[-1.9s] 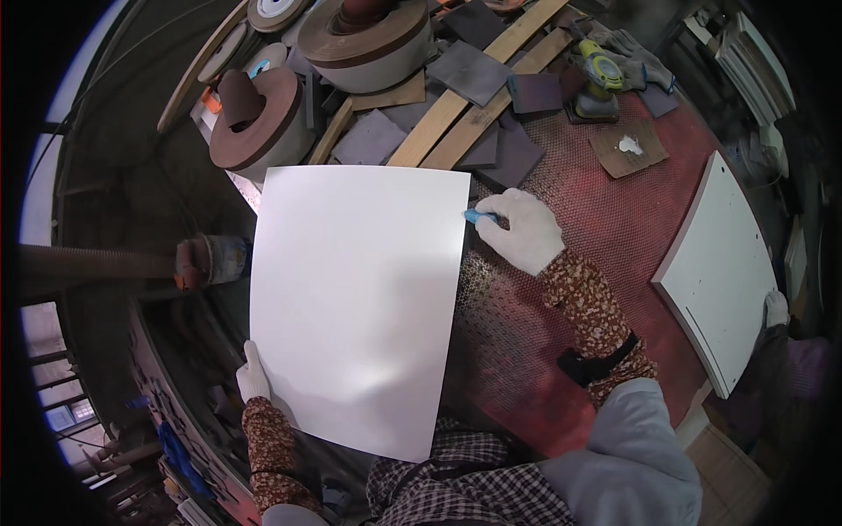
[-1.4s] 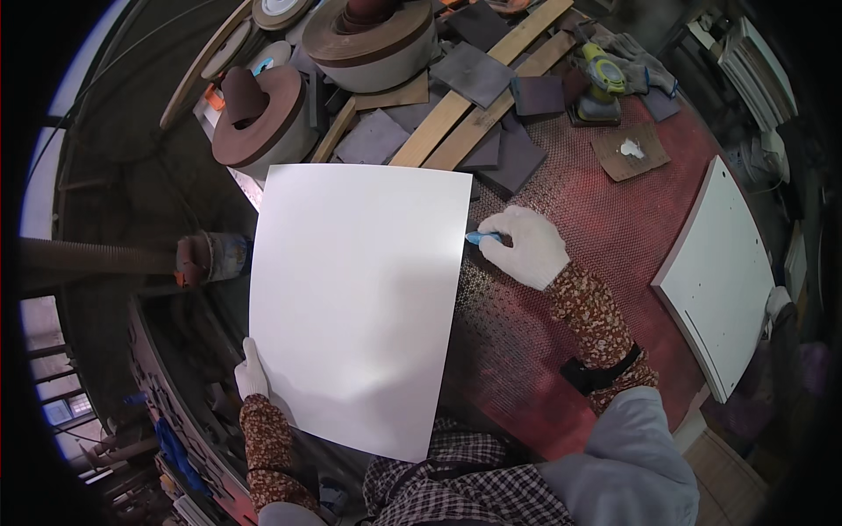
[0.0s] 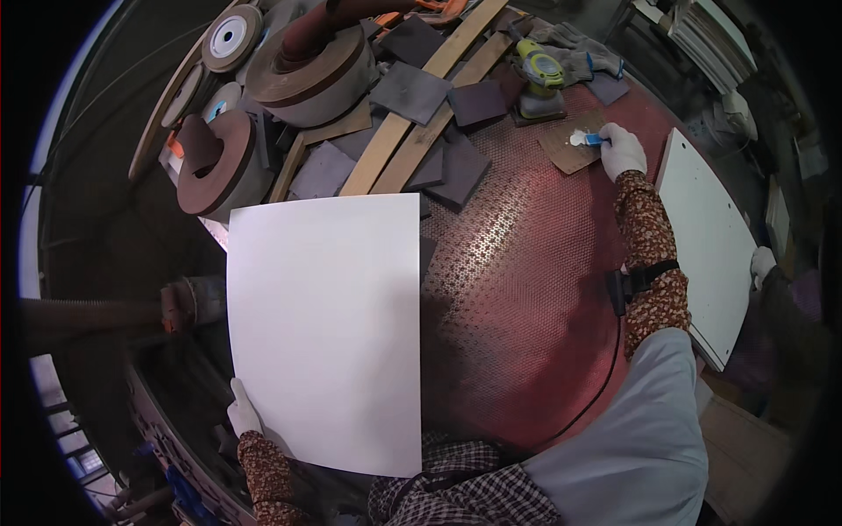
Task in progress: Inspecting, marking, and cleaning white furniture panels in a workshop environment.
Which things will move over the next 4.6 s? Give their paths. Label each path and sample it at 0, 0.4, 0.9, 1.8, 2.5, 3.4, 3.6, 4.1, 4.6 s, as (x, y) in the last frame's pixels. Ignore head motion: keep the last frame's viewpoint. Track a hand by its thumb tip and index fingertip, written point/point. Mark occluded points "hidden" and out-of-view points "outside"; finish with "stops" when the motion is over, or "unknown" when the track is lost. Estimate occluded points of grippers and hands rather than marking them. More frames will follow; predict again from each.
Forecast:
right hand: (607, 142)/(605, 135) (584, 170)/(585, 154) (426, 340)/(422, 337) (416, 306)/(431, 309) (458, 279)/(465, 280) (503, 143)/(510, 129) (508, 132)/(517, 119) (520, 162)/(522, 157) (458, 313)/(463, 301)

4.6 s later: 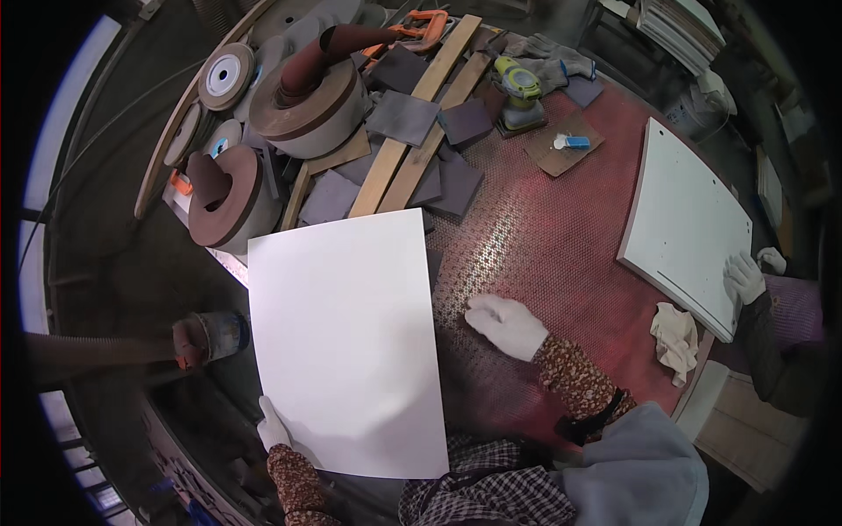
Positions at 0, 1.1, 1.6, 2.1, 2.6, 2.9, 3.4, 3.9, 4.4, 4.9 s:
white furniture panel: (345, 347) (312, 381) (379, 428) outside outside outside outside outside outside outside
left hand: (261, 397)/(280, 420) (249, 407)/(275, 400) (294, 405)/(318, 390) (492, 510)/(493, 461) outside/(637, 509) outside outside outside outside outside
right hand: (471, 315)/(475, 305) (407, 495)/(405, 469) outside outside outside outside outside outside outside outside

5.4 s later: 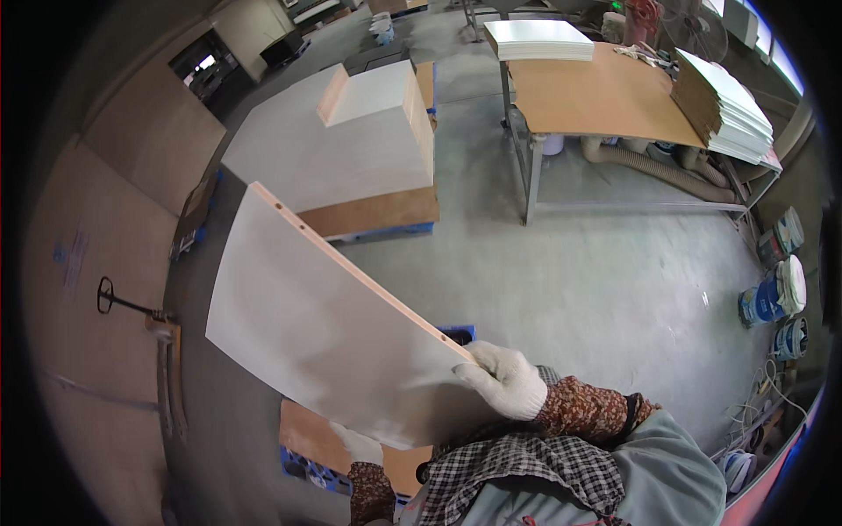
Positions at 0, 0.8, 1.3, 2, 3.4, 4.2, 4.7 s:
white furniture panel: (329, 339) (345, 111) (363, 45) (443, 7) (537, 28) (529, 39) (539, 36)
left hand: (331, 419)/(343, 402) (358, 160)/(338, 167) (339, 74)/(341, 83) (404, 17)/(408, 26) (563, 23)/(558, 27) (569, 34)/(570, 42) (589, 31)/(585, 34)
right hand: (460, 369)/(462, 369) (434, 67)/(434, 77) (425, 20)/(424, 27) (468, 0)/(467, 7) (501, 20)/(502, 22) (495, 27)/(495, 28) (508, 28)/(512, 29)

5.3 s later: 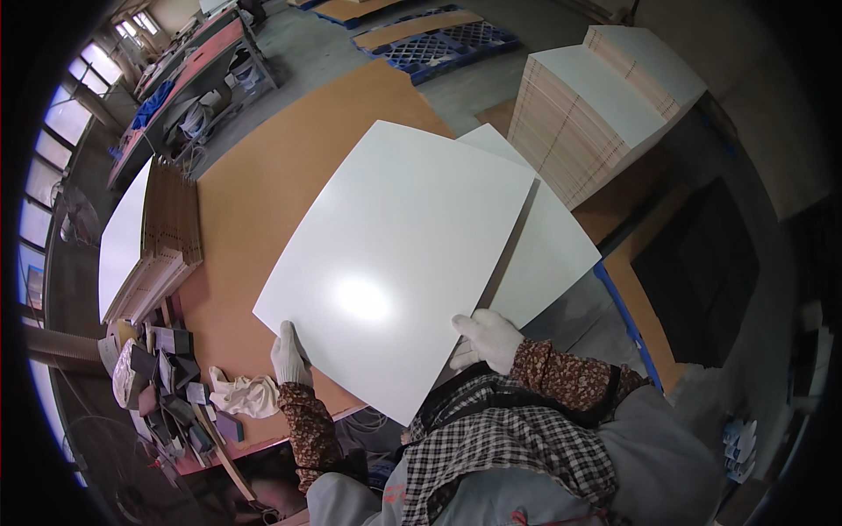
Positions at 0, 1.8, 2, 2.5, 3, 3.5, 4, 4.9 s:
white furniture panel: (395, 256) (398, 235) (398, 235) (396, 254) (397, 253) (388, 267) (378, 281) (387, 268)
cream wiping cloth: (243, 394) (384, 303) (426, 317) (455, 285) (610, 188) (492, 202) (449, 220) (339, 205)
left hand: (284, 321)/(297, 327) (408, 361)/(409, 336) (286, 348)/(266, 338) (290, 342)/(273, 346) (287, 343)/(273, 343) unknown
right hand: (455, 318)/(451, 330) (405, 314)/(387, 302) (448, 303)/(439, 301) (478, 310)/(475, 278) (609, 188)/(611, 179) (496, 231)/(503, 225) (459, 231)/(448, 211) (339, 238)/(325, 225)

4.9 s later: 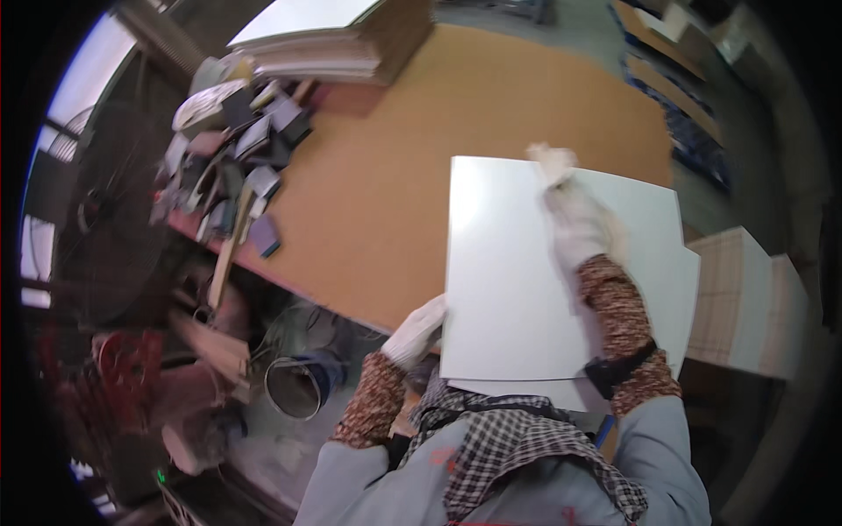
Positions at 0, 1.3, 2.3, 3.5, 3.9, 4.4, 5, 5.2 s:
white furniture panel: (546, 270) (562, 274) (569, 270) (575, 330) (573, 329) (611, 338) (604, 187) (587, 197)
cream wiping cloth: (566, 188) (518, 267) (678, 319) (675, 443) (689, 436) (751, 421) (668, 313) (660, 322)
left hand: (437, 307)/(452, 298) (401, 322)/(426, 318) (412, 295)/(412, 280) (405, 349)/(417, 303) (386, 335)/(412, 314) (325, 330)/(370, 257) (428, 157)/(443, 176) (432, 161)/(442, 175)
right hand: (548, 214)/(544, 191) (528, 290)/(518, 276) (676, 332)/(670, 334) (689, 426)/(685, 419) (705, 429)/(702, 412) (773, 398)/(776, 367) (696, 297)/(690, 295) (701, 295)/(694, 287)

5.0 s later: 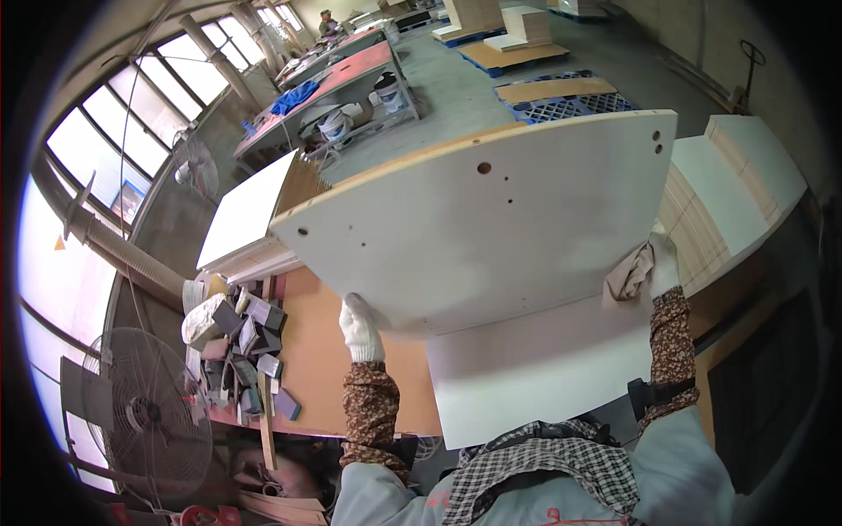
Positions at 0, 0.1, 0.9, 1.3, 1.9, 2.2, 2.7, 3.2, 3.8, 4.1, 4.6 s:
white furniture panel: (497, 230) (488, 248) (509, 304) (494, 313) stops
cream wiping cloth: (630, 276) (625, 290) (540, 290) (525, 301) (525, 301) (526, 303) (535, 302) (476, 340) (416, 403) (495, 251) (433, 260)
left hand: (346, 297)/(370, 302) (351, 297)/(369, 302) (410, 327)/(404, 339) (238, 517)/outside outside (217, 524)/outside outside (407, 384)/(424, 377) (394, 407)/(428, 386) (429, 378)/(419, 366) (429, 384)/(416, 371)
right hand: (644, 243)/(640, 245) (643, 238)/(635, 237) (544, 302)/(547, 275) (538, 323)/(525, 298) (537, 325)/(528, 300) (535, 328)/(524, 302) (541, 328)/(528, 299) (491, 360)/(473, 341) (448, 417)/(413, 403) (485, 261)/(479, 236) (428, 265)/(424, 243)

